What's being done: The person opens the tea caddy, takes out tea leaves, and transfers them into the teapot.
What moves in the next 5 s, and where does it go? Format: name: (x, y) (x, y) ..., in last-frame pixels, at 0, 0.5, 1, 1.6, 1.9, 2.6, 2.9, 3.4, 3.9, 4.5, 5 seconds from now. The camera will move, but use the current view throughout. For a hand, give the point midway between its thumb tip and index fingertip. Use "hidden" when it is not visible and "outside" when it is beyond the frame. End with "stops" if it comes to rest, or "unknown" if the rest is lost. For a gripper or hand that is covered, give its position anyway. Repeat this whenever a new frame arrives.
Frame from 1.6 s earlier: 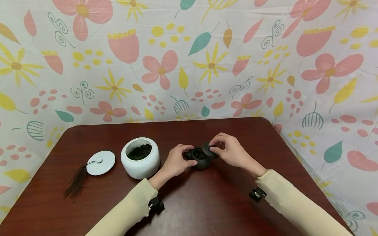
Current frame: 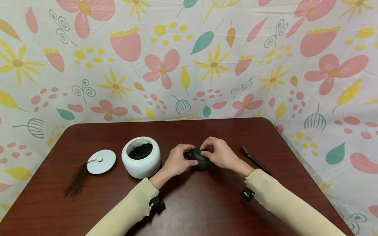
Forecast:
white ceramic tea caddy lid with tassel: (101, 161) (101, 161) (101, 161) (101, 161) (101, 161) (101, 161) (101, 161) (101, 161) (103, 156) (112, 146) (120, 144)
left hand: (202, 154) (203, 154) (201, 151) (189, 151) (149, 143) (110, 156) (108, 160) (107, 159) (108, 153) (117, 143) (126, 138)
right hand: (207, 152) (207, 152) (208, 148) (187, 146) (174, 149) (158, 149) (156, 151) stops

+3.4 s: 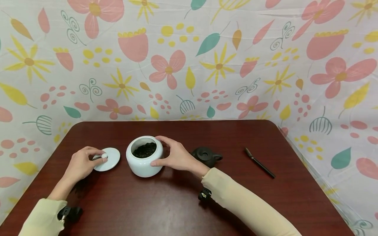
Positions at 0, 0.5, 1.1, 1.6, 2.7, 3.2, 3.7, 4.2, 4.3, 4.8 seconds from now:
white ceramic tea caddy lid with tassel: (107, 159) (109, 154) (118, 144) (126, 142) (144, 144) (144, 145) (143, 144) (132, 134) (132, 133) (139, 144)
left hand: (111, 157) (113, 151) (122, 141) (131, 137) (150, 142) (150, 142) (149, 140) (135, 129) (135, 129) (144, 140)

